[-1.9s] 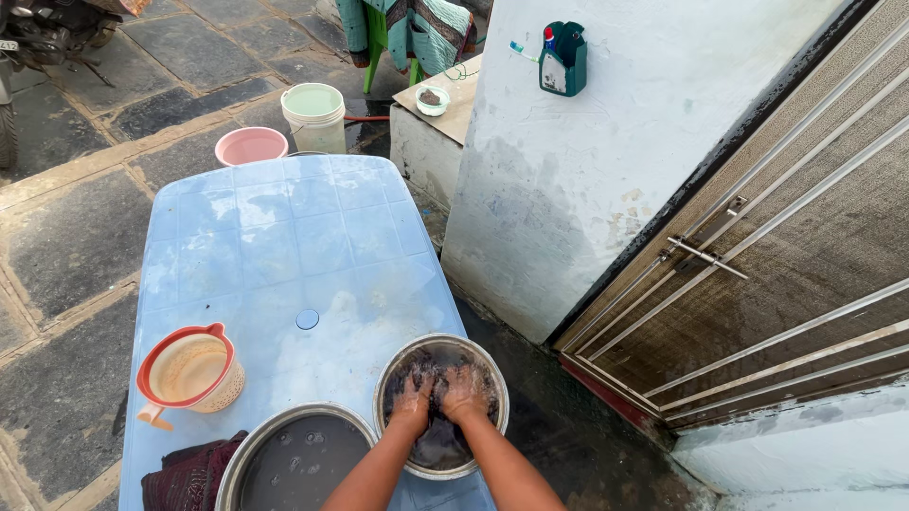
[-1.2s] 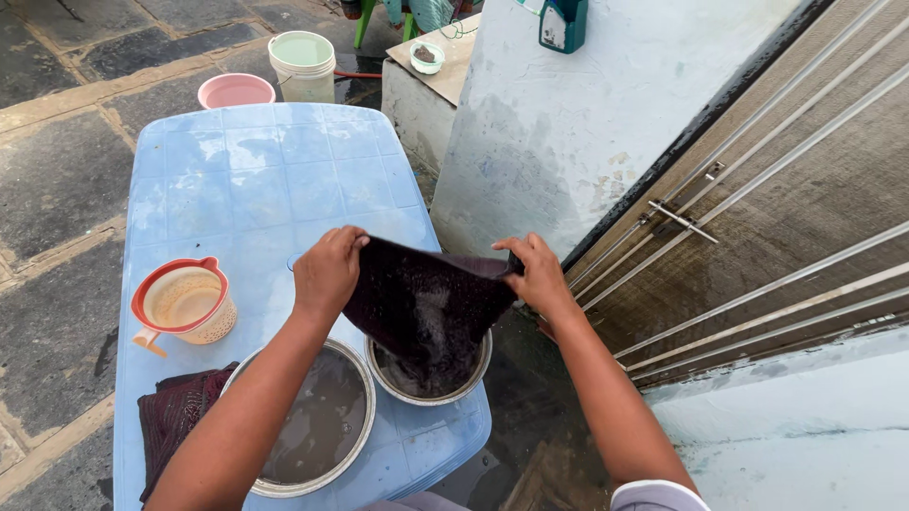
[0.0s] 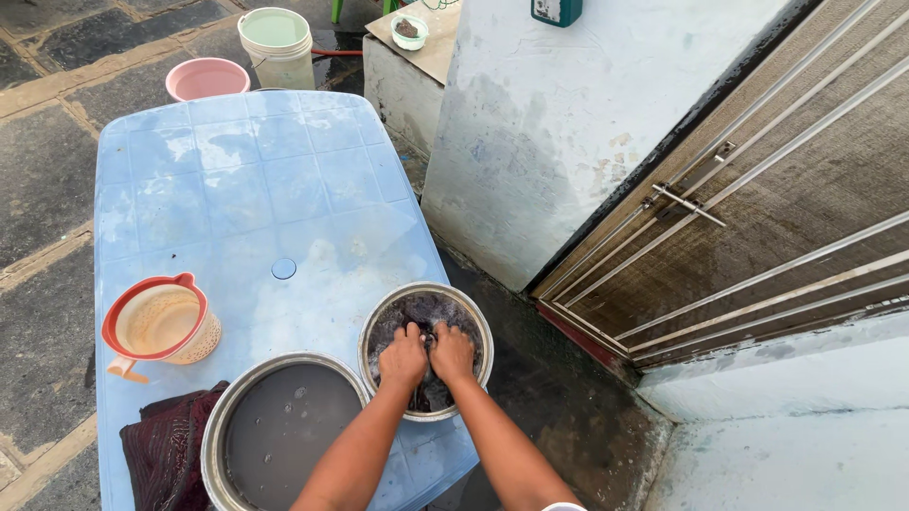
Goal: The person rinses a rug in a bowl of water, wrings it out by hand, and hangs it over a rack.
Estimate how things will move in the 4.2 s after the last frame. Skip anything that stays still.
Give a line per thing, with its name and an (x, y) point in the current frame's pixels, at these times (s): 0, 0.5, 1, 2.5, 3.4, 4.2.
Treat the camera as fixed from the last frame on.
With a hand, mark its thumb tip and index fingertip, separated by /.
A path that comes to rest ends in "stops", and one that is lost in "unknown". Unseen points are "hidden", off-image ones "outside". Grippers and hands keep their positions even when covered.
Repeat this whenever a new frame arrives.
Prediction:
dark maroon rug: (426, 348) (427, 368) (423, 343) (425, 366) (443, 350) (550, 478)
left hand: (422, 337)/(413, 337) (422, 342)/(415, 328) (379, 270)/(372, 277) (416, 330)/(405, 335) (421, 317)/(438, 323) (448, 417)/(487, 435)
right hand: (431, 336)/(437, 327) (436, 341)/(439, 321) (482, 295)/(482, 277) (431, 333)/(437, 323) (432, 356)/(447, 325) (635, 506)/(637, 497)

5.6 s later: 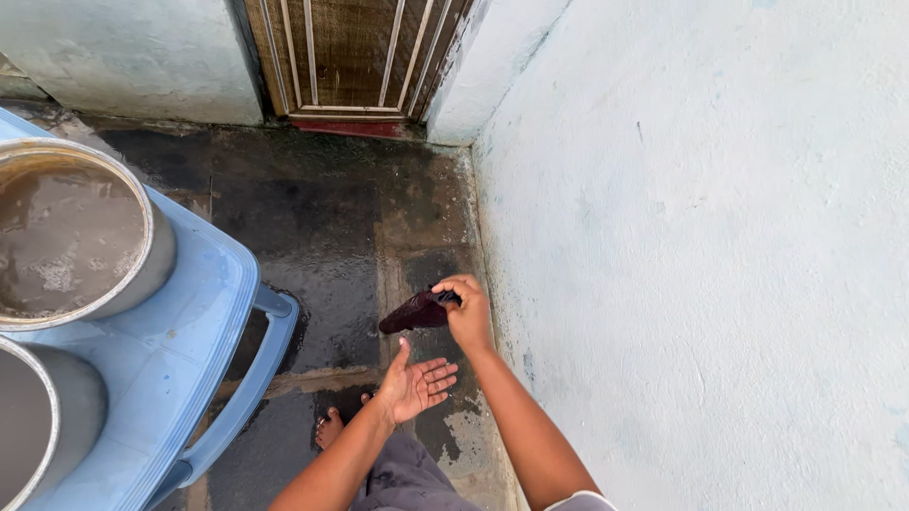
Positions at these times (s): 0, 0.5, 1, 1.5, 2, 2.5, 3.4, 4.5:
dark maroon rug: (419, 311) (387, 325) (394, 335) (420, 340) (403, 310) (407, 319) (412, 350) (398, 374)
left hand: (401, 338)/(447, 361) (394, 309)/(426, 315) (392, 352)/(418, 337) (440, 368)/(433, 377) (430, 359)/(397, 348) (417, 337)/(412, 343) (427, 381)/(430, 381) (376, 316)/(402, 329)
right hand: (450, 304)/(437, 288) (426, 357)/(412, 346) (403, 328)/(349, 332) (402, 310)/(399, 315) (398, 309)/(413, 297) (431, 292)/(415, 303) (399, 319)/(384, 304) (388, 320)/(399, 328)

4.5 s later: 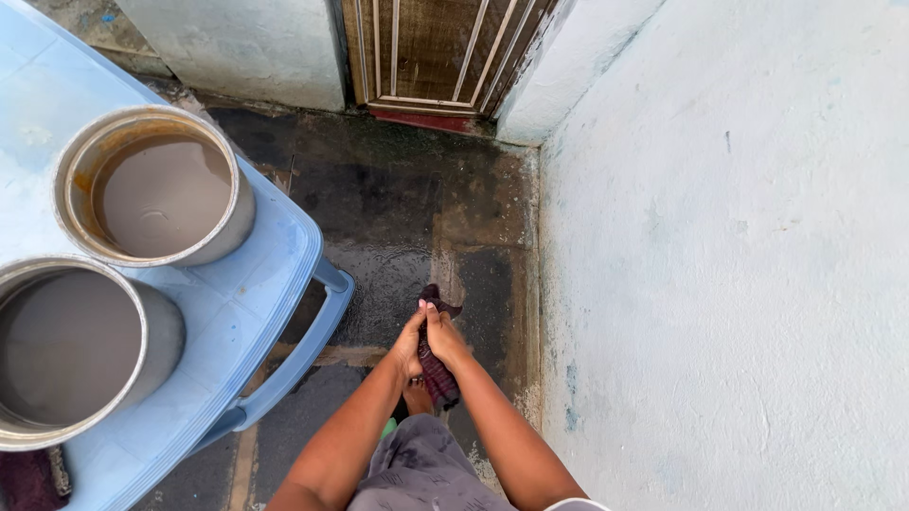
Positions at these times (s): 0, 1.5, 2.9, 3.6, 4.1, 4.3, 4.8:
dark maroon rug: (435, 362) (432, 334) (455, 348) (423, 329) (395, 348) (402, 349) (409, 372)
left hand: (420, 302)/(444, 319) (445, 362)/(431, 360) (460, 338)/(473, 354) (437, 334)/(437, 344) (416, 292)/(437, 304) (426, 295)/(449, 320) (424, 316)/(462, 303)
right hand: (432, 308)/(441, 317) (428, 303)/(436, 304) (464, 287)/(454, 262) (412, 295)/(418, 306) (422, 302)/(427, 307) (436, 312)/(438, 311) (451, 307)/(386, 317)

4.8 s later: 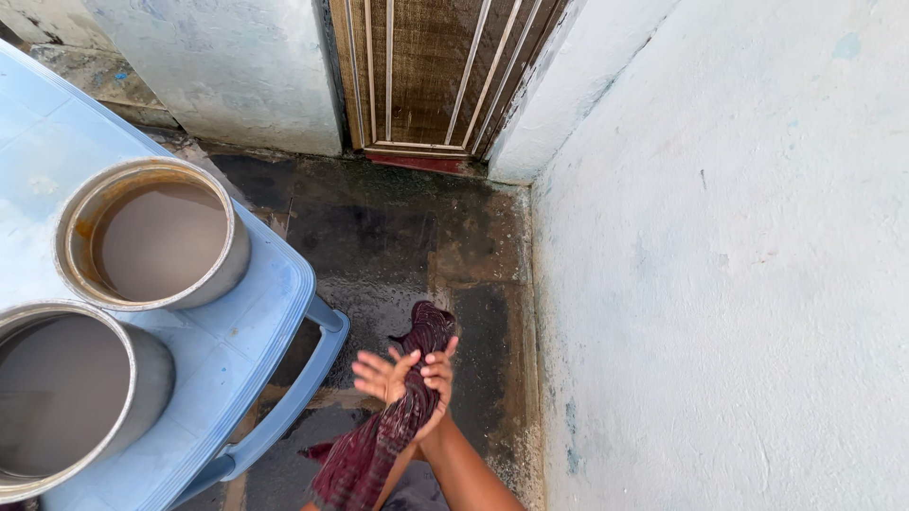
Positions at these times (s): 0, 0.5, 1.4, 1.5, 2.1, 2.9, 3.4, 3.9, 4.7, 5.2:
dark maroon rug: (401, 412) (421, 402) (394, 407) (389, 411) (400, 418) (391, 384) (379, 405) (363, 410) (383, 418) (393, 388)
left hand: (414, 354)/(453, 340) (447, 389)/(455, 395) (418, 360)/(417, 363) (408, 340)/(420, 350) (384, 367)/(398, 360) (428, 367)/(422, 376) (408, 364)/(420, 372) (397, 337)/(410, 349) (435, 377)/(437, 374) (430, 364)/(410, 350)
right hand: (443, 345)/(379, 356) (425, 326)/(419, 324) (407, 328)/(445, 335) (412, 336)/(436, 342) (435, 346)/(384, 346) (403, 338)/(416, 323) (398, 346)/(435, 312) (415, 362)/(426, 322) (401, 326)/(401, 314) (409, 323)/(446, 296)

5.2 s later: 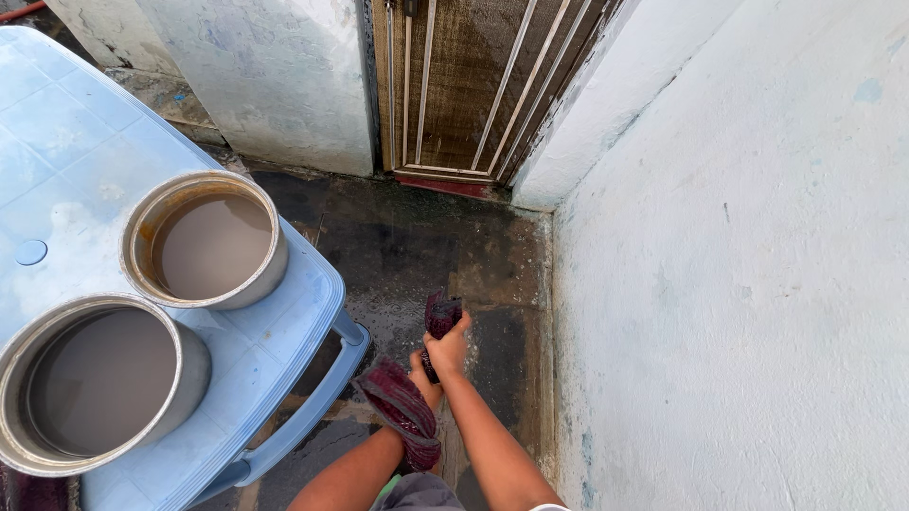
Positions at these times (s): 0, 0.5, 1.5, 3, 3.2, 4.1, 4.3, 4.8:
dark maroon rug: (412, 397) (427, 426) (396, 418) (375, 429) (395, 422) (438, 430) (418, 456) (399, 429)
left hand: (448, 376)/(429, 361) (453, 349)/(467, 355) (444, 397)/(441, 397) (447, 387)/(446, 386) (441, 379)/(421, 368) (461, 386)/(492, 374) (479, 401)/(485, 397) (453, 391)/(426, 374)
right hand: (430, 334)/(467, 311) (491, 313)/(440, 293) (416, 349)/(435, 321) (412, 336)/(399, 331) (416, 338)/(404, 334) (531, 331)/(495, 320) (453, 332)/(433, 339) (418, 344)/(408, 335)

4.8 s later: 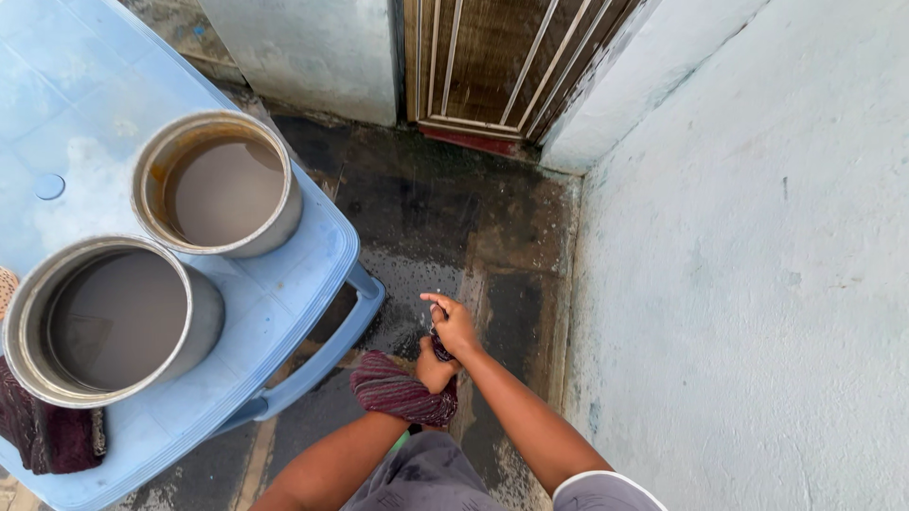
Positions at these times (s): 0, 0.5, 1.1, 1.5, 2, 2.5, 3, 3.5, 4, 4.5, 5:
dark maroon rug: (408, 390) (411, 394) (412, 394) (385, 379) (366, 371) (442, 325) (415, 331) (202, 484) outside outside outside
left hand: (464, 357)/(438, 338) (461, 355)/(429, 339) (463, 361)/(423, 343) (432, 345)/(398, 345) (428, 377)/(427, 365) (321, 395)/(326, 380) (261, 404)/(266, 390) outside outside outside outside
right hand: (431, 308)/(421, 299) (441, 312)/(434, 318) (448, 310)/(440, 311) (427, 407)/(422, 361) (428, 351)/(413, 328) (452, 311)/(474, 283) (439, 348)/(451, 319) (246, 467)/(235, 431) outside outside outside

